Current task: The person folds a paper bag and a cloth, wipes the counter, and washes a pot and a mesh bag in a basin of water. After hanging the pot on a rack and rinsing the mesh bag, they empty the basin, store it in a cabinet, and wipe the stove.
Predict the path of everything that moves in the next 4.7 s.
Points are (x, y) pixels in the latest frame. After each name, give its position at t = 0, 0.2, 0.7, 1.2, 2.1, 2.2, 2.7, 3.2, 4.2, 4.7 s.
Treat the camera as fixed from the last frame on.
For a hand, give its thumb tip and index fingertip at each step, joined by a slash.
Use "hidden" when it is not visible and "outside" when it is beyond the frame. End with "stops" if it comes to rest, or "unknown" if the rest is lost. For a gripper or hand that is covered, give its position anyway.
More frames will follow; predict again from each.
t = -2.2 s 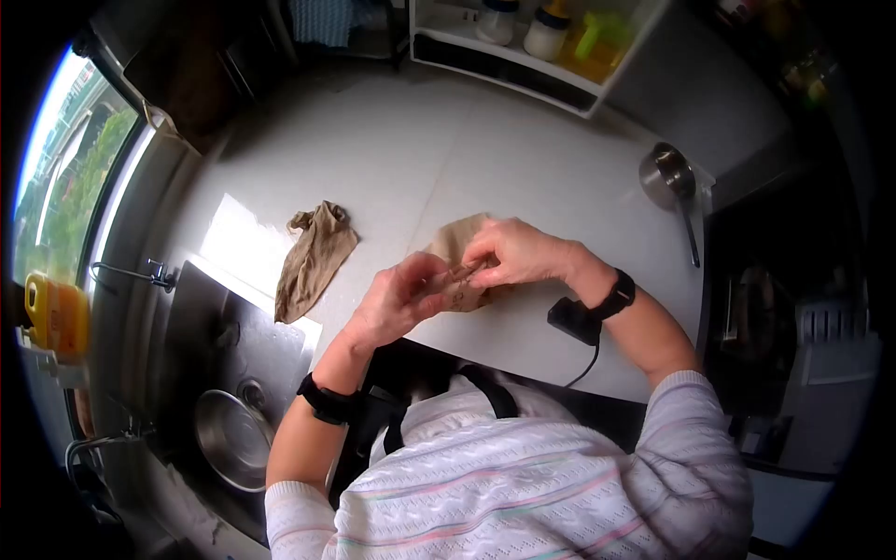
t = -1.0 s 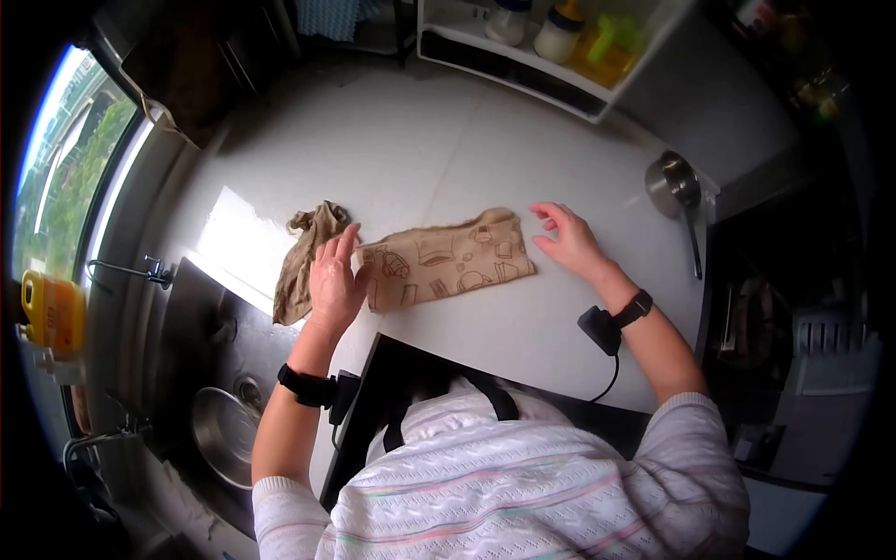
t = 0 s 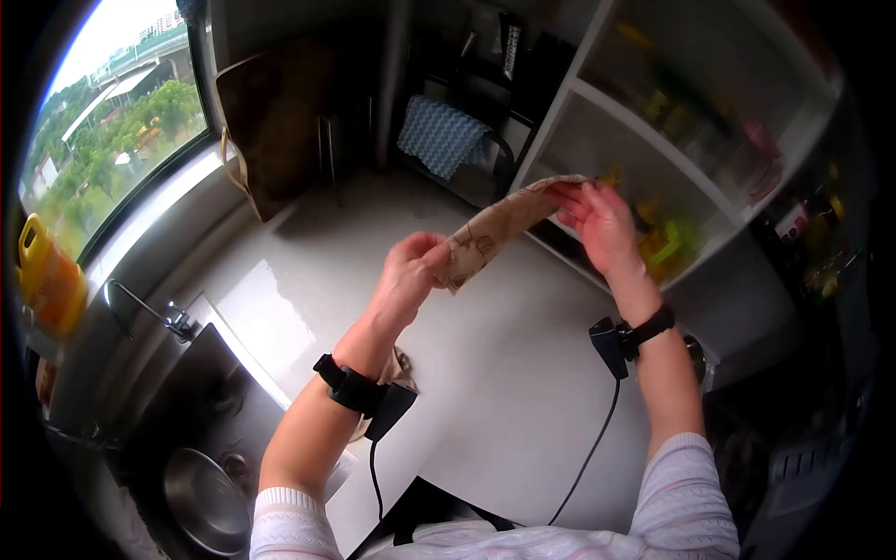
brown patterned cloth: (497, 228) (485, 174) (478, 162) (479, 169) (479, 169) (479, 169) (479, 169) hidden hidden hidden
brown patterned cloth: (399, 372) (399, 372) (399, 372) (371, 396) (613, 472) (583, 484) (510, 455) (498, 454) (434, 142) (439, 153)
left hand: (451, 238)/(456, 245) (443, 187)/(448, 186) (351, 312)/(355, 307) (363, 396)/(349, 386) (450, 450)/(443, 432) (448, 468)/(443, 449) (409, 433)/(422, 428) (420, 431)/(429, 422) (379, 168)/(367, 147) (353, 333)/(359, 323)
right hand: (589, 178)/(575, 176) (549, 113)/(540, 114) (499, 112)/(508, 105) (374, 350)/(373, 346) (646, 408)/(644, 395) (636, 432)/(634, 419) (577, 412)/(569, 406) (546, 417)/(547, 407) (468, 81)/(477, 57) (469, 123)/(472, 107)

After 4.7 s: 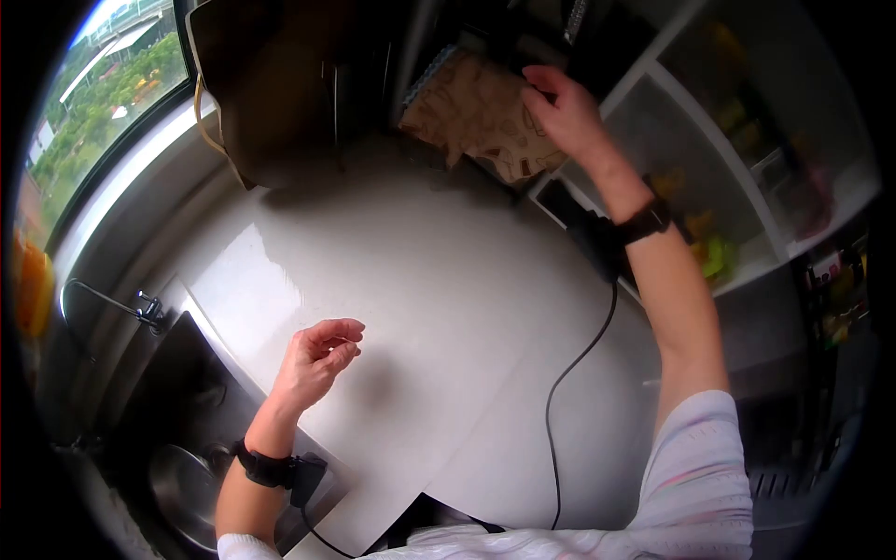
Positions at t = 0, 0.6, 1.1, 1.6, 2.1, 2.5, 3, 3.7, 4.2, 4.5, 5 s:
off-white frayed rag: (130, 526) (130, 526) (130, 526) (130, 526) (198, 559) (531, 381) (497, 199) (452, 360) (424, 239) (397, 192) (350, 164)
left hand: (354, 341)/(361, 328) (292, 513)/(289, 501) (241, 559)/(235, 547) unknown
right hand: (523, 87)/(525, 68) (587, 506)/(572, 494) outside outside outside/(227, 556) (500, 393)/(507, 367) (473, 195)/(491, 184) (431, 395)/(428, 352) (400, 259)/(408, 233) (373, 212)/(382, 203) (338, 164)/(346, 148)

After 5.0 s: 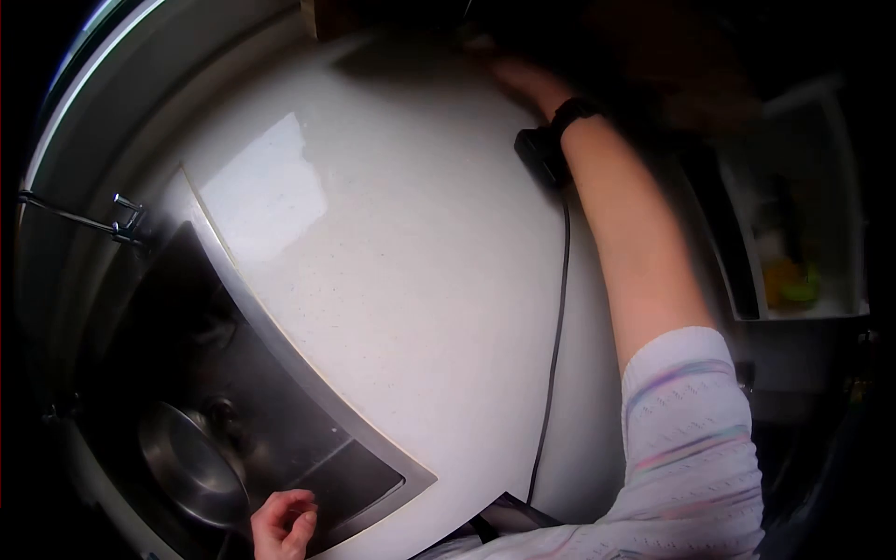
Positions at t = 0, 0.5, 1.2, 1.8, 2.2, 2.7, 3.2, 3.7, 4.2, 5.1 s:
off-white frayed rag: (479, 48) (433, 57) (359, 80) (386, 364) (631, 453) (398, 432) (299, 541) (282, 516) (244, 542) (197, 508)
steel saucepan: (739, 388) (739, 388) (739, 388) (739, 388) (739, 388) (739, 388) (739, 388) (739, 388) (743, 393) (276, 504)
left hand: (312, 512)/(309, 495) (295, 508)/(291, 491) (274, 538)/(270, 523) outside outside outside outside outside/(276, 549) outside outside
right hand: (469, 40)/(473, 29) (482, 51)/(483, 29) (353, 91)/(362, 72) (402, 478)/(379, 429) (615, 481)/(633, 460) (385, 509)/(365, 495) outside (720, 460)/(730, 451) (727, 432)/(723, 436) outside

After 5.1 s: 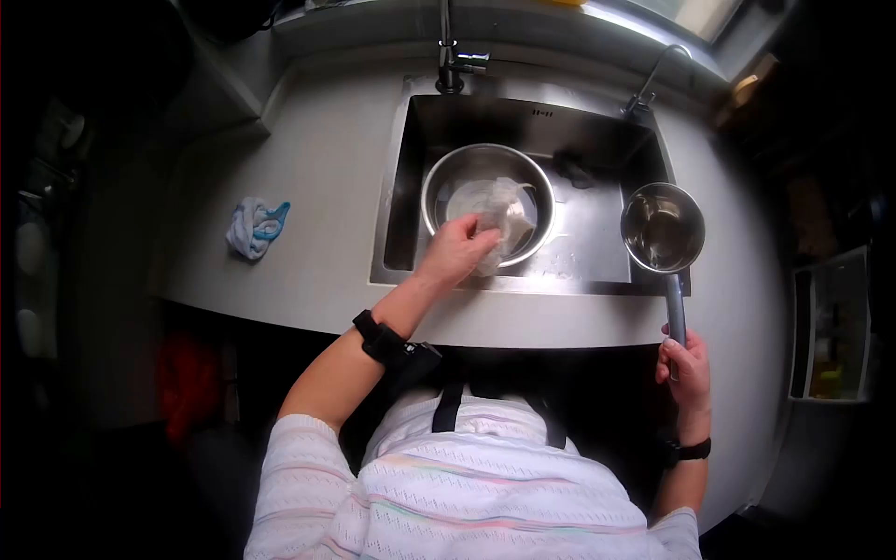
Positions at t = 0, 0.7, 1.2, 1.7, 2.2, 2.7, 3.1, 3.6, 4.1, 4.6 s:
off-white frayed rag: (497, 217) (468, 202) stops
steel saucepan: (662, 228) (567, 166) (581, 183) (570, 162) (573, 155) (447, 157) (300, 163) (272, 186) (281, 148) (258, 171)
white cloth with blue trim: (256, 228) (262, 212) (399, 89) (337, 201) (496, 233) (499, 223) stops
left hand: (500, 229)/(502, 223) (267, 228)/(254, 198) (399, 91)/(396, 75) (319, 208)/(322, 186) (486, 203)/(496, 181) (492, 200)/(501, 180) (239, 146)/(248, 133) (234, 172)/(269, 157) (264, 139)/(263, 133) (234, 156)/(235, 138)
right hand: (668, 336)/(665, 328) (602, 268)/(602, 258) (607, 293)/(607, 284) (613, 266)/(611, 258) (627, 256)/(623, 246) (585, 210)/(553, 232) (523, 203)/(496, 210) (440, 212)/(429, 214) (483, 219)/(470, 221) (472, 227)/(462, 229)

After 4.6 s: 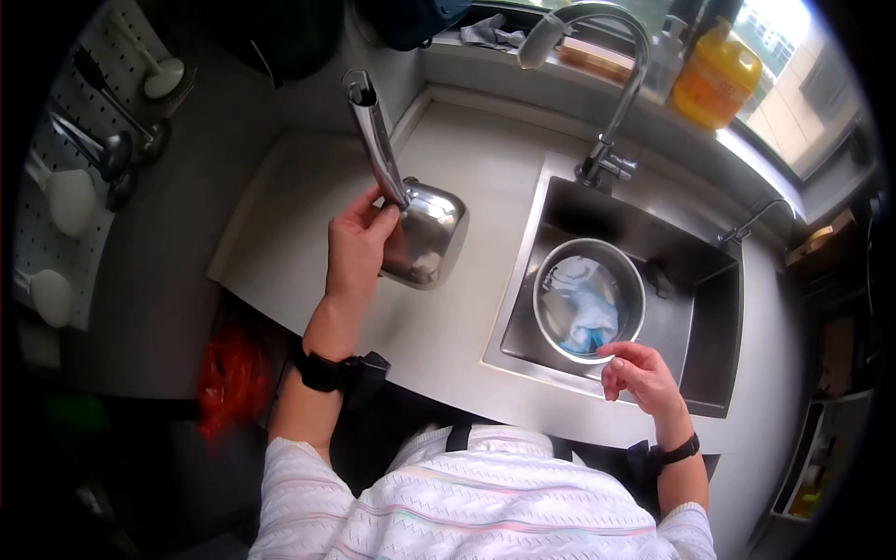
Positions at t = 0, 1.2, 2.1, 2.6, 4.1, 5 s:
off-white frayed rag: (560, 308) (560, 308) (560, 308) (560, 308) (560, 308) (585, 287)
steel saucepan: (421, 235) (340, 170) (284, 20) hidden hidden hidden
white cloth with blue trim: (588, 311) (588, 311) (588, 311) (588, 311) (581, 288) (586, 326)
left hand: (393, 206)/(395, 182) (313, 138)/(325, 103) outside (366, 16)/outside (572, 270)/(565, 285) (574, 273)/(557, 285)
right hand: (616, 357)/(601, 352) (587, 366)/(575, 360) (578, 367)/(567, 361) (644, 318)/(635, 318) (585, 288)/(583, 283) (590, 292)/(590, 296)

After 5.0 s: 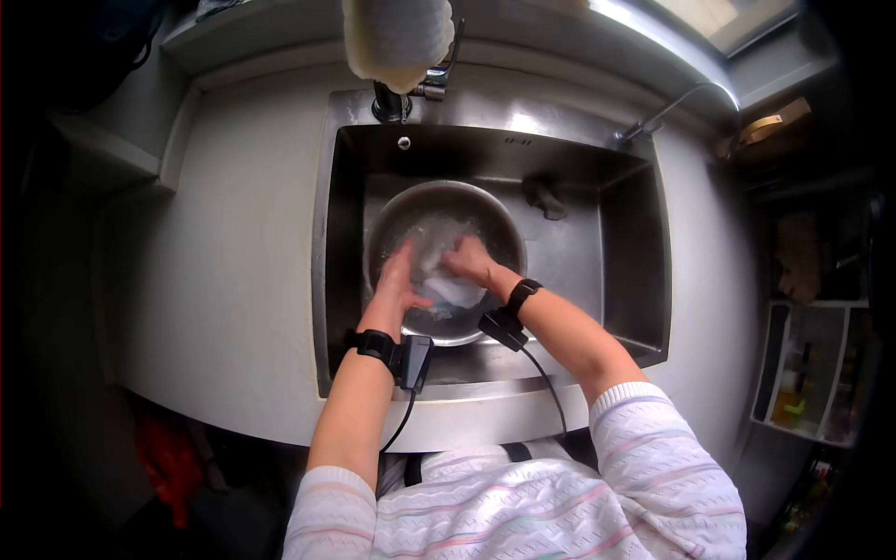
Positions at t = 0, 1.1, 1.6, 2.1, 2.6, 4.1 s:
off-white frayed rag: (437, 245) (446, 244) (447, 247) (438, 247) (441, 258) (430, 307)
left hand: (412, 237)/(404, 250) (415, 217)/(426, 211) (426, 243)/(427, 236) (418, 251)/(408, 247) (398, 250)/(393, 245) (449, 285)/(448, 282)
right hand: (446, 250)/(450, 250) (480, 239)/(479, 219) (472, 235)/(473, 232) (452, 253)/(452, 249) (476, 231)/(481, 234) (453, 285)/(432, 254)

